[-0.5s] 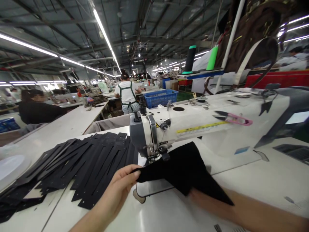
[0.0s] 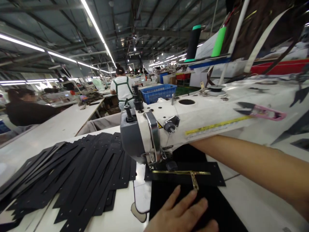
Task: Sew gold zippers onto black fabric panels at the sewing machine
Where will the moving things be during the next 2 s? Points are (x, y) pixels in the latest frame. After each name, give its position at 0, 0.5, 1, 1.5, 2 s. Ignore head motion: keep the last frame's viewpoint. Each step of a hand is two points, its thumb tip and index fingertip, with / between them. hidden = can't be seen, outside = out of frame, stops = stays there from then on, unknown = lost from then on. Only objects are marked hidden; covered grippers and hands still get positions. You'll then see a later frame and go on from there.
black fabric panel with gold zipper and slotted trim: (186, 184) (194, 191) (187, 190) (185, 186) (185, 183)
left hand: (205, 228)/(214, 221) (158, 198)/(162, 193) (151, 184)/(155, 180) (152, 180)/(154, 178) (150, 174)/(152, 176)

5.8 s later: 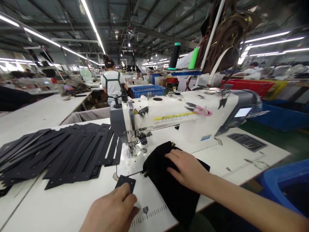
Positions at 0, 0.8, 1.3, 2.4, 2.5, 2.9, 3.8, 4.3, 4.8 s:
black fabric panel with gold zipper: (175, 182) (190, 200) (188, 199) (172, 192) (171, 189) (175, 184) (176, 180) (173, 179) (172, 177)
black slotted trim strip: (125, 187) (121, 211) (121, 211) (121, 211) (121, 211) (121, 211) (121, 211) (121, 211) (113, 224)
left hand: (128, 203)/(133, 210) (168, 172)/(168, 170) (173, 164)/(172, 170) (145, 229)/(146, 215) (150, 220)/(145, 184) (162, 228)/(153, 168) (165, 223)/(152, 161) (156, 217)/(148, 160) outside/(108, 226)
right hand: (170, 166)/(165, 158) (239, 217)/(213, 218) (216, 196)/(207, 203) (136, 164)/(140, 162) (137, 160)/(139, 159) (167, 152)/(170, 149) (178, 143)/(174, 145) (155, 176)/(150, 160) (148, 185)/(146, 164)

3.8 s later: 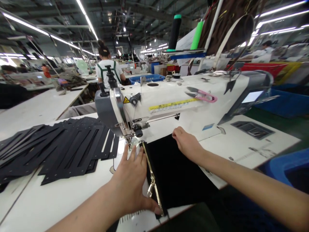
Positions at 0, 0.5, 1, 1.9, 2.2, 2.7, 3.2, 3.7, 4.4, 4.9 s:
black fabric panel with gold zipper: (175, 173) (172, 171) (171, 170) (165, 173) (167, 171) (166, 168) (165, 165) (167, 168) (160, 161) (158, 155)
black slotted trim strip: (113, 227) (113, 227) (110, 217) (139, 197) (145, 189) (140, 183) (141, 176) (141, 181) (138, 174) (137, 168)
left hand: (163, 216)/(150, 154) (153, 211)/(145, 153) outside/(104, 220) (116, 182)/(129, 169) (129, 172)/(139, 164) (128, 175)/(136, 164) (123, 176)/(136, 161) (127, 171)/(136, 161) (128, 164)/(133, 158) (127, 158)/(133, 153)
right hand: (177, 134)/(173, 136) (153, 169)/(147, 153) (145, 178)/(143, 157) (147, 182)/(136, 165) (149, 180)/(137, 163) (143, 177)/(136, 156) (144, 176)/(139, 154) (146, 178)/(135, 159) (146, 172)/(134, 157) (144, 167)/(132, 153)

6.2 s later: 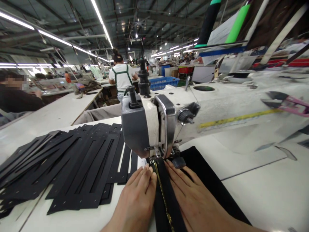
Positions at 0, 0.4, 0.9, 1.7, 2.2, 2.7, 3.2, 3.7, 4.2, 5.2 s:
black fabric panel with gold zipper: (198, 186) (198, 188) (196, 184) (202, 205) (197, 187) (187, 169) (183, 162) (182, 160) (183, 161) (183, 155)
black slotted trim strip: (165, 200) (166, 201) (165, 199) (167, 207) (165, 193) (159, 174) (159, 171) (161, 172) (160, 169) (158, 166)
left hand: (153, 187)/(159, 176) (154, 186)/(160, 177) (150, 179)/(158, 174) (152, 209)/(164, 199) (150, 196)/(163, 190) (147, 178)/(156, 171) (149, 188)/(158, 180) (152, 191)/(164, 183) (150, 196)/(163, 183) (154, 182)/(160, 178)
right hand: (177, 201)/(158, 176) (175, 201)/(157, 177) (170, 196)/(156, 174) outside outside (170, 198)/(164, 201) (159, 185)/(160, 175) (162, 167)/(162, 169) (164, 156)/(163, 156) (170, 175)/(164, 178)

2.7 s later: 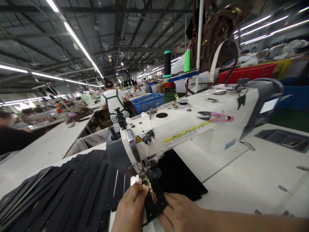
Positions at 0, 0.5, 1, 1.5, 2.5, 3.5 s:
black fabric panel with gold zipper: (174, 179) (170, 173) (169, 172) (171, 173) (169, 167) (167, 163)
black slotted trim strip: (151, 190) (151, 187) (153, 188) (153, 185) (149, 182) (148, 178)
left hand: (141, 196)/(150, 188) (143, 205)/(150, 196) (146, 209)/(156, 198) (146, 214)/(156, 199) (146, 198)/(152, 194) (145, 189)/(148, 191)
right hand: (162, 211)/(158, 216) (153, 201)/(153, 191) (154, 183)/(155, 185) (155, 171)/(156, 171) (160, 188)/(157, 193) (158, 176)/(156, 183)

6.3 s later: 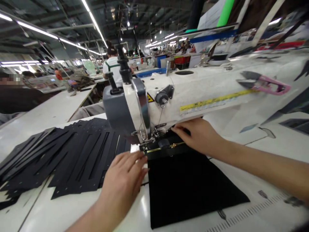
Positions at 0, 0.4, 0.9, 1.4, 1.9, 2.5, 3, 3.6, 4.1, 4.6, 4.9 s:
black fabric panel with gold zipper: (183, 173) (177, 170) (181, 164) (179, 172) (177, 166) (178, 164) (170, 170) (183, 221) (173, 203) (193, 181) (192, 189)
black slotted trim strip: (171, 146) (175, 142) (176, 142) (175, 142) (175, 139) (173, 137) (162, 149) (178, 170) (166, 170) (156, 179) (162, 196)
left hand: (148, 168)/(153, 163) (140, 155)/(142, 155) (142, 162)/(148, 160) (144, 160)/(148, 159) (144, 156)/(146, 158) (143, 153)/(145, 155) (141, 162)/(146, 162) (158, 184)/(167, 176) (162, 171)/(167, 177) (143, 194)/(153, 200) (144, 193)/(156, 184)
right hand: (172, 141)/(174, 145) (152, 164)/(152, 155) (154, 166)/(154, 166) (155, 159)/(149, 150) (155, 154)/(150, 152) (154, 153)/(149, 152) (179, 161)/(168, 146) (186, 171)/(192, 187) (188, 214)/(179, 217) (169, 154)/(168, 148) (183, 133)/(174, 138)

